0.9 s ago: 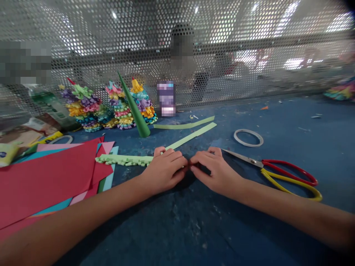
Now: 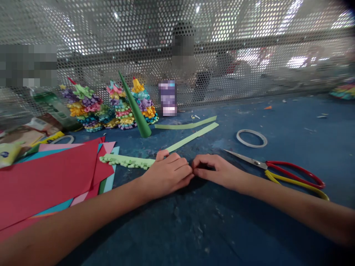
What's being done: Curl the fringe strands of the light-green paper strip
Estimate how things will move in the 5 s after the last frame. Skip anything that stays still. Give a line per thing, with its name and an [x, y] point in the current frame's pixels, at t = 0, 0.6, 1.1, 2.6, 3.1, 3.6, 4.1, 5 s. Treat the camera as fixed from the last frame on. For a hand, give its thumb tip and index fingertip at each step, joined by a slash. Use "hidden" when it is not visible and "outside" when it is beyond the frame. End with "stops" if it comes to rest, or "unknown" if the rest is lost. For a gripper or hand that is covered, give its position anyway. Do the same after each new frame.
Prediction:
left hand: [192, 175]/[186, 174] [192, 176]/[189, 174] [194, 175]/[189, 175] [192, 170]/[189, 169] [191, 169]/[188, 169] [188, 168]/[187, 172] [188, 170]/[189, 170] [189, 171]/[187, 167]
right hand: [195, 172]/[197, 175] [197, 175]/[201, 177] [197, 174]/[200, 177] [196, 171]/[196, 170] [197, 169]/[193, 169] [195, 171]/[193, 171] [196, 169]/[196, 168] [195, 169]/[193, 168]

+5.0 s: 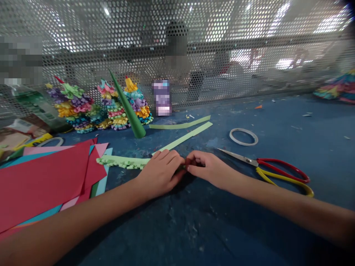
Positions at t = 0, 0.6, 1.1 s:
right hand: [189, 169]/[187, 168] [192, 169]/[192, 173] [193, 170]/[194, 176]

